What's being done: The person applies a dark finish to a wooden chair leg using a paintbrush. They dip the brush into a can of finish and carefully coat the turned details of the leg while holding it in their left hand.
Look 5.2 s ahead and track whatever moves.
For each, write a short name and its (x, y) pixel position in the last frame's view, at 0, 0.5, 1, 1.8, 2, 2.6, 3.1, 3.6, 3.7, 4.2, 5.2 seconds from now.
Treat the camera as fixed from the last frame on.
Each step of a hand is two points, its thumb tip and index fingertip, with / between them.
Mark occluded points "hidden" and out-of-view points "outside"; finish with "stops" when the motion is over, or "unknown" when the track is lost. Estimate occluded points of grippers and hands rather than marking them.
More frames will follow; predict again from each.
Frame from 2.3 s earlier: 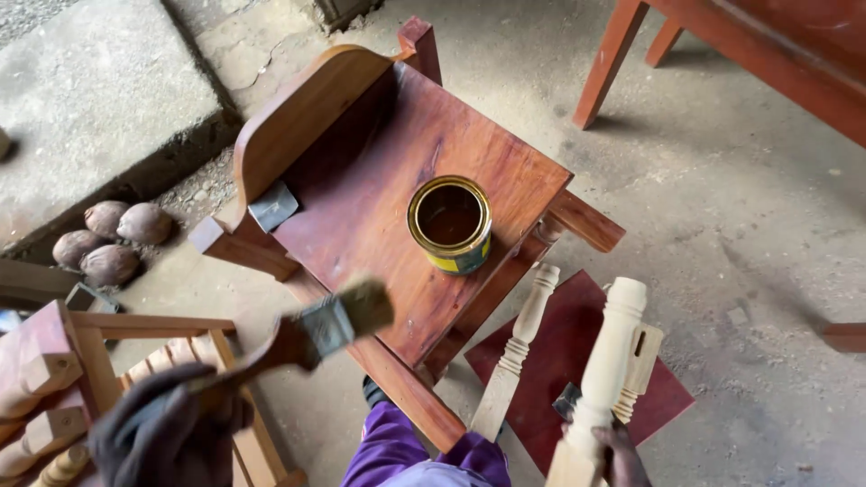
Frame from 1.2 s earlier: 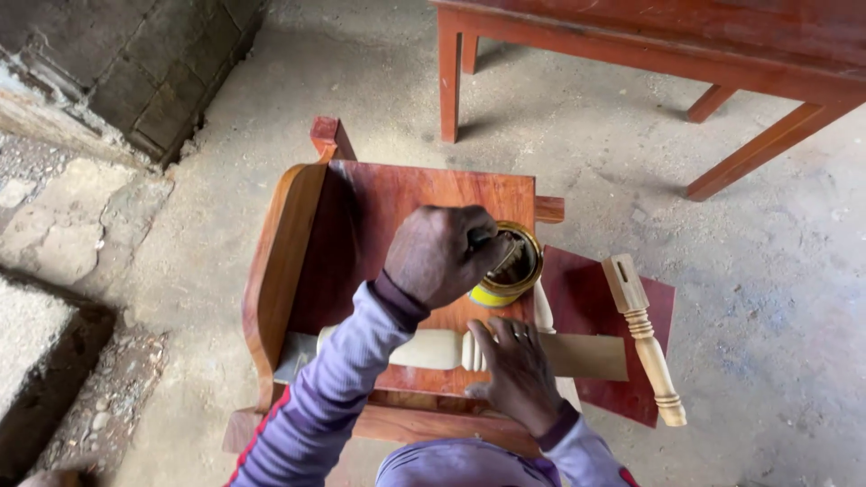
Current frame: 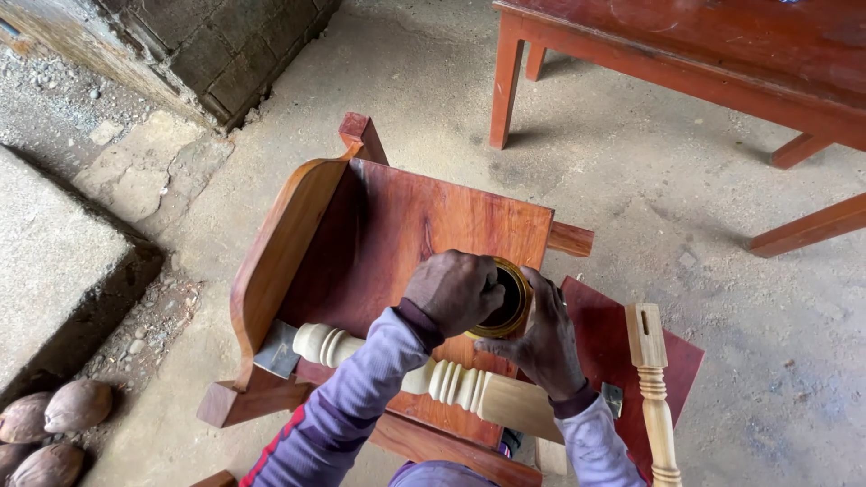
paintbrush with amber handle: (487, 284) (468, 279) (447, 286) (455, 299) (452, 298) (440, 299) (463, 303) (468, 326) (464, 325) (427, 315) outside
pale turned wooden chair leg: (455, 384) (455, 384) (455, 384) (455, 384) (455, 384) (455, 384) (455, 384) (455, 384) (455, 384) (467, 389) outside
left hand: (500, 292)/(485, 283) (468, 268)/(462, 268) (430, 268)/(435, 276) (417, 285)/(430, 292) (413, 286)/(426, 294) (387, 290)/(402, 297) (464, 333)/(471, 309) (439, 369)/(464, 345) (437, 372)/(457, 345) (398, 338)/(400, 323) outside
right hand: (478, 348)/(527, 271) (479, 347)/(530, 271) (481, 348)/(532, 271) (483, 345)/(529, 273) (484, 344)/(530, 274) (483, 345)/(529, 275) (481, 350)/(530, 276) (478, 351)/(526, 279) (479, 350)/(528, 278) (521, 446)/(543, 351) outside/(482, 458)

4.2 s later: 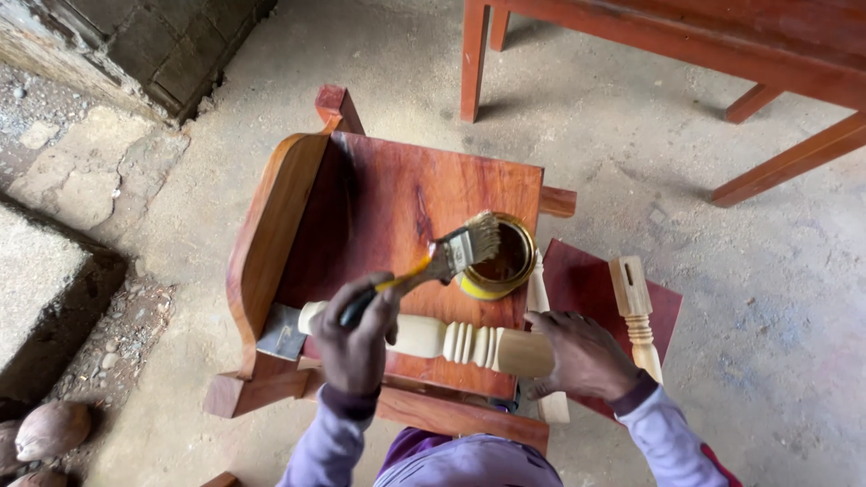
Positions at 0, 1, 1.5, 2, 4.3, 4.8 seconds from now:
paintbrush with amber handle: (422, 272) outside outside outside outside outside
pale turned wooden chair leg: (465, 344) outside hidden hidden hidden outside
left hand: (395, 297)/(395, 283) outside outside outside outside outside
right hand: (520, 393)/(532, 303) (505, 475)/(486, 409) unknown

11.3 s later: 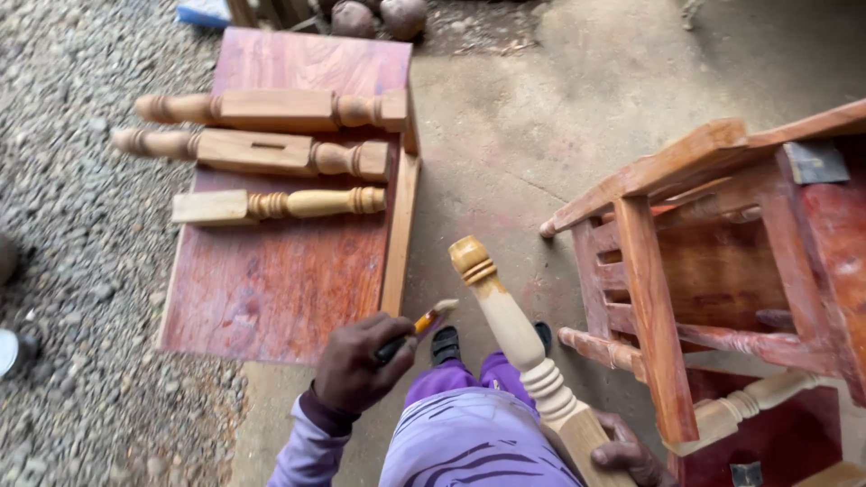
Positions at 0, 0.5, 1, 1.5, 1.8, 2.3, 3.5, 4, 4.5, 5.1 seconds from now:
paintbrush with amber handle: (419, 326) (317, 322) (370, 326) (367, 331) (366, 326) (364, 323) (357, 314) (352, 293) (355, 289) (344, 282)
pale turned wooden chair leg: (547, 387) (475, 343) (482, 354) (474, 360) (471, 358) (471, 360) (482, 350) stops
left hand: (412, 347)/(411, 332) (318, 344)/(307, 331) (376, 341)/(367, 328) (375, 343)/(368, 331) (373, 336)/(367, 328) (371, 327)/(366, 323) (358, 318)/(356, 311) (352, 300)/(349, 297) (352, 287)/(351, 284) (346, 283)/(345, 284)
right hand: (599, 448)/(558, 414) (529, 365)/(513, 363) (522, 369)/(513, 367) (501, 401)/(519, 358) (501, 408)/(518, 358) (504, 402)/(517, 355) (522, 364)/(518, 378) (522, 362)/(521, 377) (523, 364)/(521, 378) (511, 373)/(503, 371)

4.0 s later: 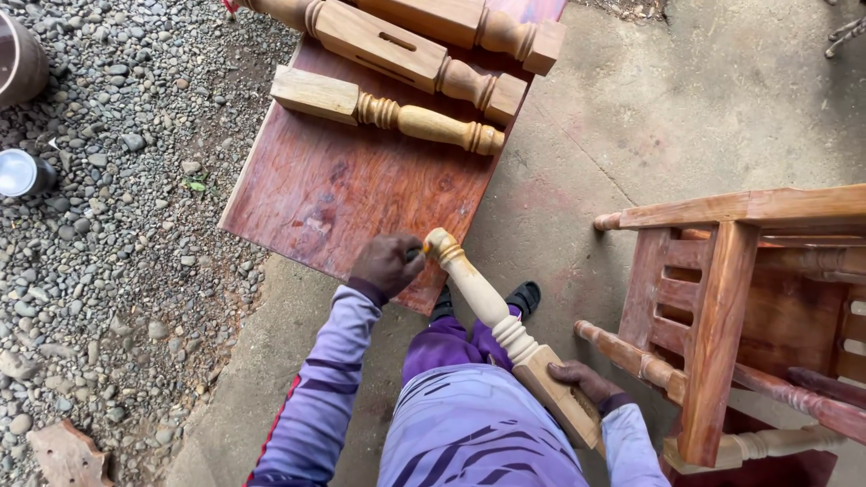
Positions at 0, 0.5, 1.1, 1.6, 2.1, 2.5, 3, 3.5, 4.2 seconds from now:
paintbrush with amber handle: (422, 249) (428, 247) (417, 235) (437, 254) (410, 239) (429, 252) (430, 261) (424, 252) (442, 255)
left hand: (422, 256)/(417, 251) (427, 243)/(423, 239) (420, 236)/(416, 236) (427, 258)/(427, 251) (410, 249)/(405, 241) (426, 264)/(424, 254) (434, 266)/(429, 259) (435, 256)/(426, 253) (449, 254)/(438, 252)
right hand: (553, 366)/(543, 377) (552, 368)/(541, 378) (543, 376)/(530, 368) (546, 374)/(536, 377) (550, 368)/(538, 367) (538, 398)/(555, 358) (541, 400)/(555, 359) (538, 403)/(555, 360) (541, 402)/(551, 367)

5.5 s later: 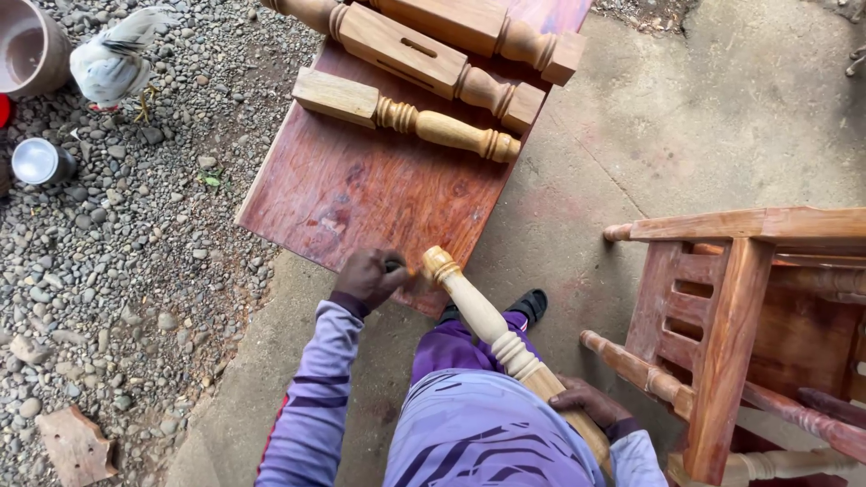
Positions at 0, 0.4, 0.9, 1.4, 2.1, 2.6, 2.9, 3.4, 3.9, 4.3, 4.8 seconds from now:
paintbrush with amber handle: (409, 271) (409, 250) (414, 256) (416, 247) (441, 258) (426, 236) (430, 257) (437, 260) (425, 272) (439, 304) (457, 314)
pale turned wooden chair leg: (514, 354) (516, 351) (525, 348) (530, 351) (531, 346) (533, 348) (530, 351) (532, 344) (526, 351) (519, 352) (524, 347)
left hand: (404, 266)/(401, 261) (410, 255)/(409, 255) (412, 269)/(408, 257) (418, 261)/(417, 250) (438, 262)/(436, 255) (430, 248)/(428, 243) (431, 268)/(428, 260) (431, 271)/(429, 257) (422, 281)/(417, 273) (432, 303)/(434, 295) (442, 319)/(443, 308)
right hand: (555, 401)/(536, 387) (557, 393)/(534, 385) (572, 401)/(551, 396) (579, 395)/(563, 398) (586, 386)/(572, 390) (590, 383)/(556, 390) (587, 386)/(559, 396) (571, 387)/(566, 372) (555, 414)/(586, 381) (544, 420)/(577, 386) (555, 410)/(580, 370)

